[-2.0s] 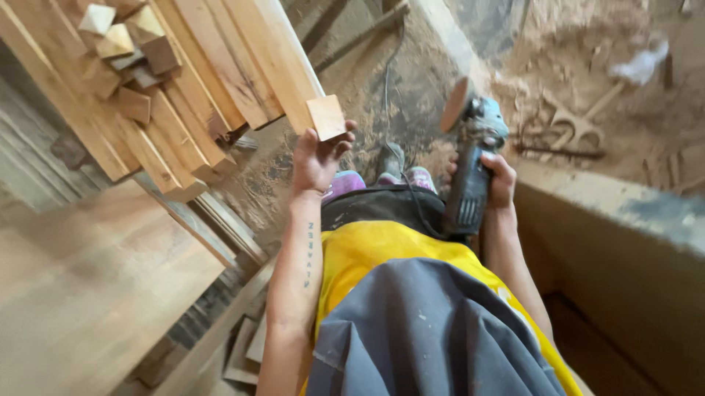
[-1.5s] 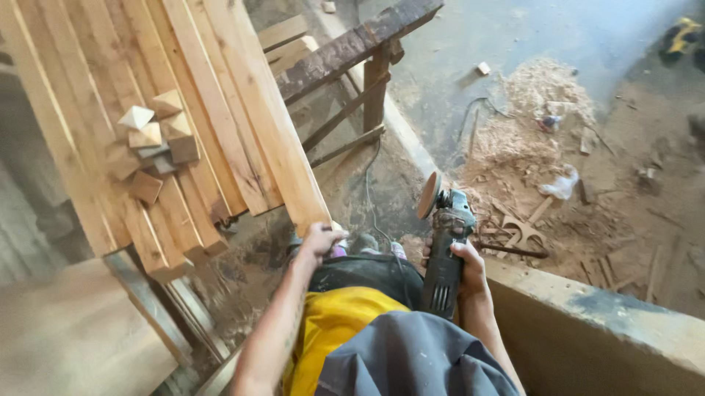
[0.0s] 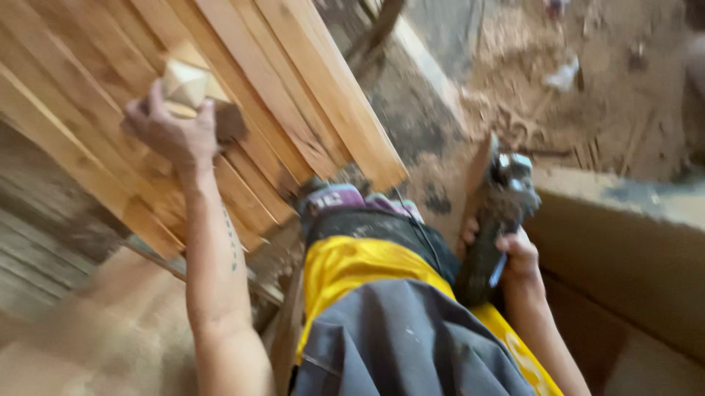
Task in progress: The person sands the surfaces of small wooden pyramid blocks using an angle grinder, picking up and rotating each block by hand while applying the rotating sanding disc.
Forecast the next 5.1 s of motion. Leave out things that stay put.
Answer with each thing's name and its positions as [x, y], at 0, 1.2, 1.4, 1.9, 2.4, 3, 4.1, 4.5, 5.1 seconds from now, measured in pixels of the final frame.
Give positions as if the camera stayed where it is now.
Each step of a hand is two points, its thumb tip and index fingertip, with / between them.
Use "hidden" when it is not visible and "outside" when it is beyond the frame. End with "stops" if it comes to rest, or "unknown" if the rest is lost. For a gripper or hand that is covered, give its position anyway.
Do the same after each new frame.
angle grinder with sanding disc: [496, 218] [448, 174] [448, 174] [445, 175] [441, 172] [467, 171] [449, 175] [455, 176] [465, 174]
pale wooden pyramid block: [185, 84] [392, 161] [392, 161] [386, 164] [381, 163] stops
left hand: [205, 103]/[168, 85] [400, 178]/[393, 154] [398, 176]/[394, 153] [400, 176]/[395, 153] [399, 177]/[395, 152] [404, 177]/[375, 160] [398, 178]/[390, 154] stops
right hand: [503, 244]/[482, 211] [447, 200]/[451, 186] [445, 200]/[451, 186] [445, 200]/[453, 186] [443, 197]/[451, 183] [462, 193]/[464, 182] [447, 199]/[455, 185] [452, 200]/[457, 188] [461, 198]/[464, 186]

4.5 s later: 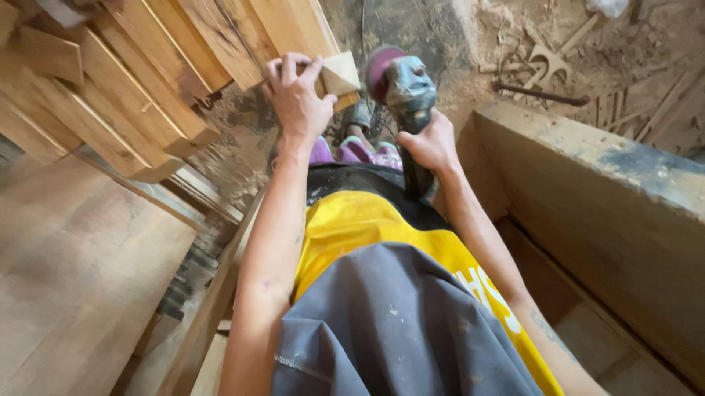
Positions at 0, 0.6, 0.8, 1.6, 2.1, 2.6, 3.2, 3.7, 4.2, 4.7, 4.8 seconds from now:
angle grinder with sanding disc: [410, 105] [421, 103] [414, 102] [400, 100] [424, 104] [415, 100] [394, 96] [395, 97] [392, 88] [417, 99] [419, 102]
left hand: [336, 99]/[323, 61] [335, 97]/[322, 59] [333, 101]/[318, 58] [336, 97]/[325, 63] [319, 85]/[318, 41] [334, 99]/[316, 56] [336, 97]/[320, 61] [336, 99]/[323, 64] [333, 96]/[324, 63] [339, 97]/[325, 59] [340, 95]/[324, 60]
right hand: [401, 137]/[411, 121] [410, 135]/[418, 119] [402, 134]/[412, 116] [391, 133]/[404, 113] [411, 134]/[422, 118] [406, 133]/[416, 115] [388, 128]/[400, 107] [390, 129]/[405, 108] [388, 121]/[401, 100] [411, 122]/[414, 110] [413, 120]/[413, 107]

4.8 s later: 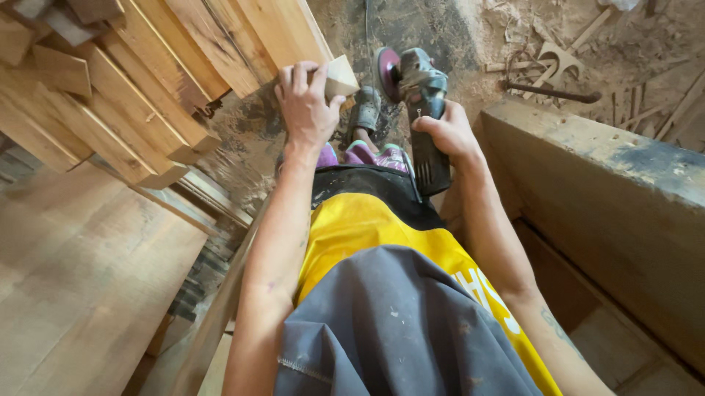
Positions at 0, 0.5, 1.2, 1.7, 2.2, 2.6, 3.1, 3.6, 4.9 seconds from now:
angle grinder with sanding disc: [423, 105] [414, 115] [408, 104] [416, 132] [421, 122] [412, 121] [410, 120] [414, 117] [412, 110]
left hand: [343, 99]/[326, 64] [338, 101]/[329, 71] [334, 103]/[331, 74] [341, 100]/[325, 77] [327, 93]/[327, 56] [340, 97]/[326, 70] [337, 100]/[330, 74] [338, 99]/[330, 78] [338, 94]/[335, 71]
right hand: [416, 122]/[416, 109] [411, 117]/[408, 122] [403, 105]/[399, 111] [413, 129]/[411, 137] [419, 122]/[413, 130] [408, 120]/[403, 128] [405, 118]/[401, 123] [409, 118]/[406, 121] [407, 109]/[404, 117]

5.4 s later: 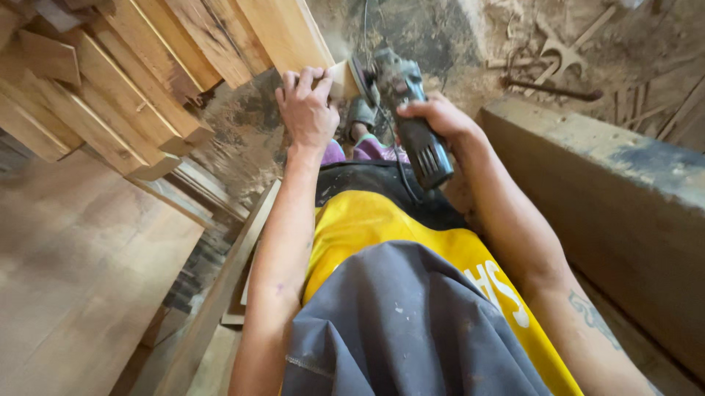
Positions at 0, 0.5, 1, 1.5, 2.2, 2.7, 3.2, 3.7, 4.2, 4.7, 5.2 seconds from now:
angle grinder with sanding disc: [409, 110] [436, 122] [417, 120] [400, 106] [406, 113] [453, 104] [458, 117] [471, 124] [469, 189] [473, 141] [421, 105]
pale wooden pyramid block: [342, 80] [331, 83] [337, 74] [335, 77] [335, 74] [338, 82] outside hidden hidden hidden hidden
golden-brown wooden pyramid block: hidden hidden hidden hidden hidden outside outside outside outside [335, 73] [335, 82]
left hand: [333, 101]/[331, 78] [337, 91]/[316, 93] [336, 97]/[326, 66] [333, 90]/[326, 71] [333, 91]/[325, 68] [338, 93]/[343, 80] outside outside outside/[109, 3] [331, 81]/[319, 63] [338, 112]/[308, 81]
right hand: [402, 111]/[400, 116] [429, 121]/[426, 128] [413, 117]/[408, 123] [396, 106]/[393, 115] [398, 112]/[395, 116] [450, 106]/[443, 111] [457, 109]/[445, 118] [474, 129]/[454, 122] [463, 214]/[459, 177] [452, 176]/[466, 135] [412, 144]/[436, 98]

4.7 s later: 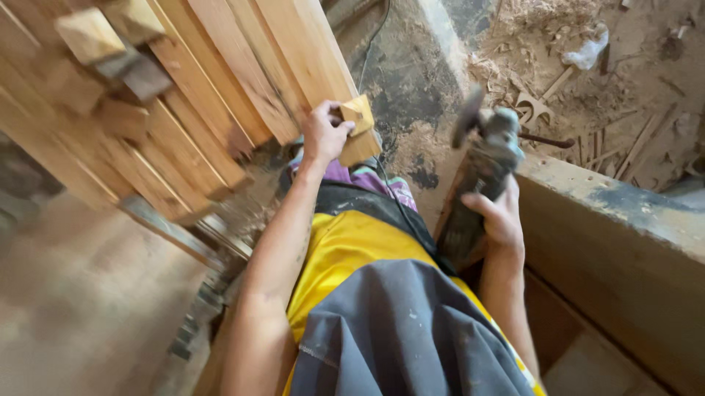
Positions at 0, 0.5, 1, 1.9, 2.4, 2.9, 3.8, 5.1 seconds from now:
angle grinder with sanding disc: [485, 171] [434, 143] [416, 144] [419, 144] [422, 138] [441, 145] [425, 147] [441, 152]
golden-brown wooden pyramid block: [356, 114] [357, 122] [365, 126] [366, 127] [367, 125] [358, 126] [364, 130] [367, 130]
left hand: [354, 121]/[344, 105] [358, 147]/[335, 119] [364, 146]/[348, 119] [364, 146]/[348, 120] [363, 147]/[348, 121] [371, 150]/[339, 131] [365, 152]/[350, 126] [358, 144]/[349, 107]
right hand: [468, 200]/[477, 166] [425, 176]/[446, 138] [410, 175]/[431, 144] [409, 171]/[432, 144] [411, 167]/[436, 140] [429, 173]/[449, 146] [419, 177]/[440, 152] [431, 181]/[455, 157]

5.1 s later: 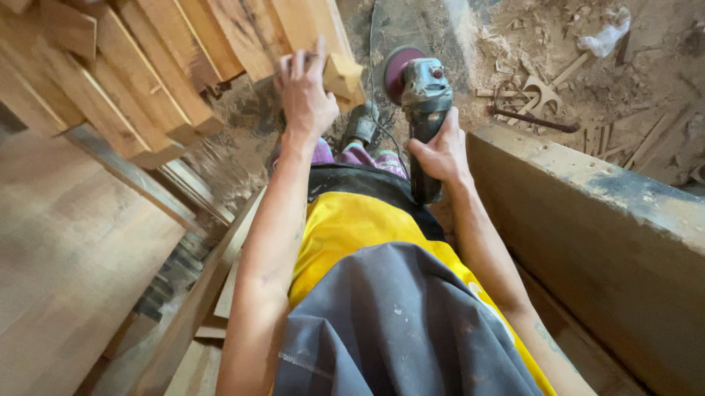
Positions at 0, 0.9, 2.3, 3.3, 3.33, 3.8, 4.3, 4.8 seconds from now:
angle grinder with sanding disc: [424, 108] [406, 105] [408, 113] [407, 108] [405, 108] [411, 109] [408, 109] [416, 111]
left hand: [331, 92]/[320, 43] [346, 100]/[332, 65] [346, 102]/[332, 66] [342, 102]/[331, 69] stops
right hand: [410, 141]/[440, 116] [396, 139]/[423, 109] [400, 144]/[427, 115] [396, 143]/[423, 111] [394, 143]/[422, 111] [400, 142]/[429, 112] [396, 141]/[425, 112] [404, 143]/[433, 118]

